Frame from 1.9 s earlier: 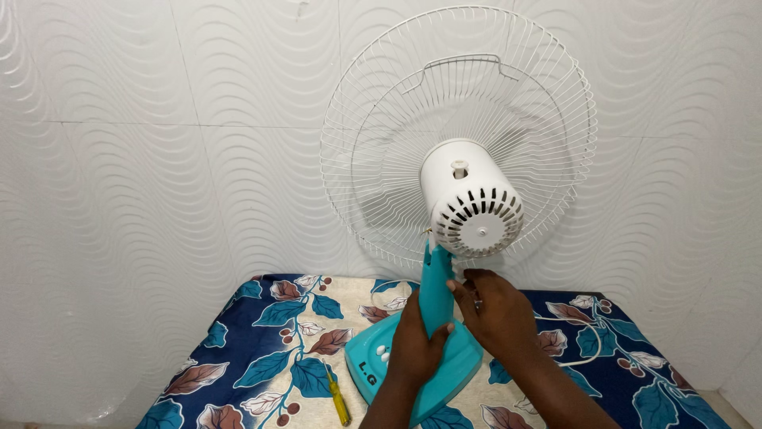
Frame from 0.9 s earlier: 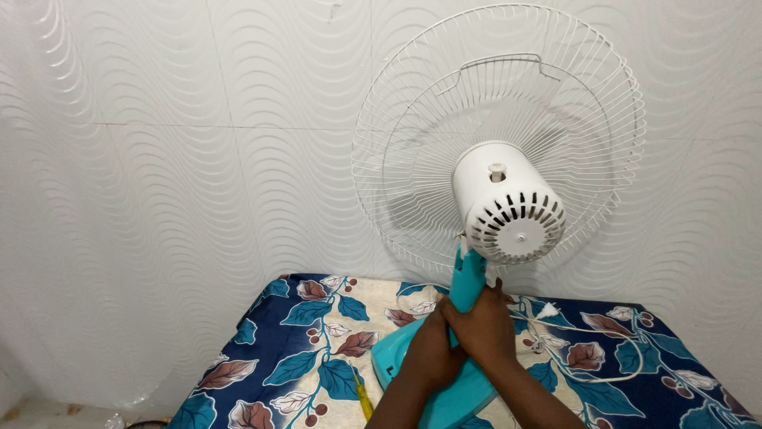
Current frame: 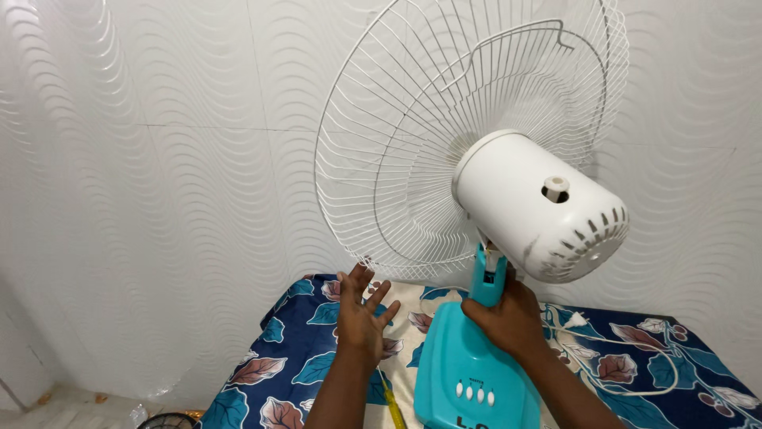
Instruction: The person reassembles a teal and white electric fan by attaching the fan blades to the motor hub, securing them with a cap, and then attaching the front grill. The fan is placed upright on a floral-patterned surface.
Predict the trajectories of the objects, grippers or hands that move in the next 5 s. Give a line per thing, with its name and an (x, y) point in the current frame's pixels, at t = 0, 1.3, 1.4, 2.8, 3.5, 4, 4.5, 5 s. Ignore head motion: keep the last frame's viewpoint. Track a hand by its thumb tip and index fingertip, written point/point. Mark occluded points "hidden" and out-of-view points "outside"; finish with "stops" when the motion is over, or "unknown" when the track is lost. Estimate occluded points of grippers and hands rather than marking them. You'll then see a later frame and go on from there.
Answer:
teal and white electric fan: (494, 209) (458, 216) stops
left hand: (341, 275)/(364, 266) (409, 310)/(402, 295) (408, 315)/(400, 298) (429, 309)/(412, 303) (425, 310)/(405, 305) (433, 309)/(422, 308) (433, 309)/(421, 307) (445, 303)/(430, 300)
right hand: (469, 302)/(485, 287) (432, 328)/(444, 283) (432, 332)/(443, 287) (433, 309)/(447, 268) (430, 330)/(450, 282) (428, 334)/(445, 294) (430, 334)/(449, 293) (432, 336)/(450, 306)

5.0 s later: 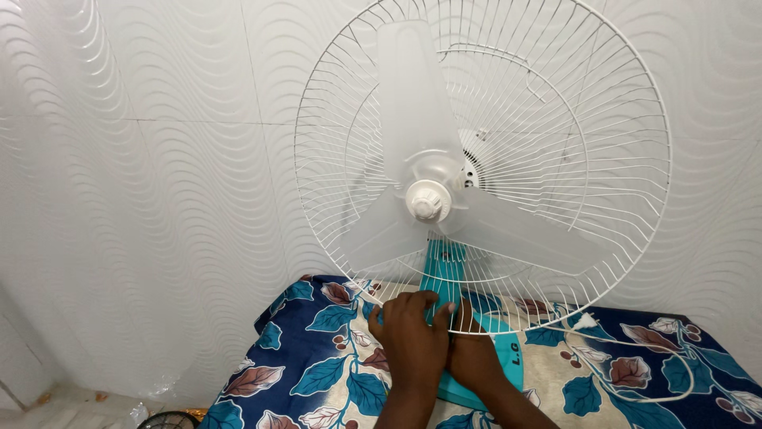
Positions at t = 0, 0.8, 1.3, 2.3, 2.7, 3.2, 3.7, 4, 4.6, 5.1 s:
teal and white electric fan: (460, 210) (461, 210) (454, 209) (420, 214) (420, 216) (421, 213) (393, 232) (396, 233) (386, 229) (380, 227)
left hand: (450, 306)/(435, 302) (447, 305)/(437, 302) (418, 300)/(404, 283) (430, 302)/(405, 270) (437, 310)/(410, 269) (446, 305)/(411, 277) (467, 305)/(426, 286) (469, 312)/(432, 292) (321, 312)/(284, 314) (337, 324)/(321, 310)
right hand: (436, 338)/(454, 307) (438, 342)/(451, 304) (429, 334)/(449, 305) (436, 335)/(443, 306) (438, 342)/(454, 303) (439, 339)/(458, 301) (439, 343)/(454, 307) (441, 342)/(455, 301) (424, 328)/(445, 281) (423, 332)/(444, 283)

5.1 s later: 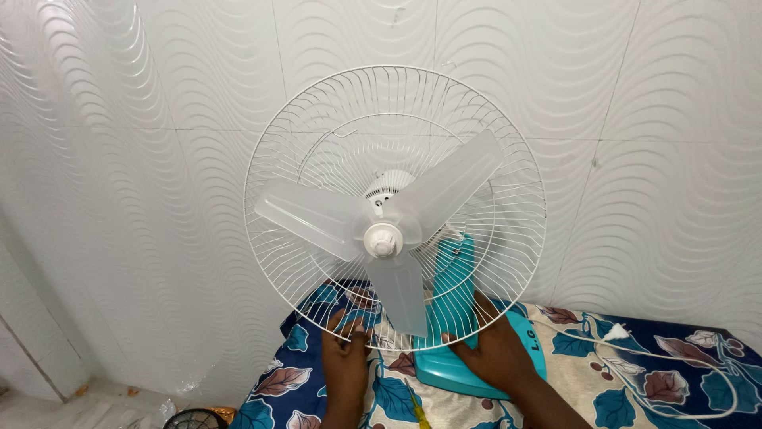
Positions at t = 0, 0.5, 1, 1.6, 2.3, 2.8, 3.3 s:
teal and white electric fan: (402, 232) (402, 234) (405, 236) (404, 238) (402, 238) (408, 234) (427, 228)
left hand: (359, 327)/(344, 313) (362, 331)/(345, 317) (363, 330)/(348, 313) (366, 335)/(348, 319) (361, 337)/(337, 328) (346, 331)/(322, 307) (329, 312)/(303, 277)
right hand: (445, 338)/(467, 290) (442, 338)/(469, 295) (442, 342)/(467, 309) (456, 365)/(462, 355) (427, 383)/(431, 347) (419, 389)/(423, 347) (397, 397)/(406, 345)

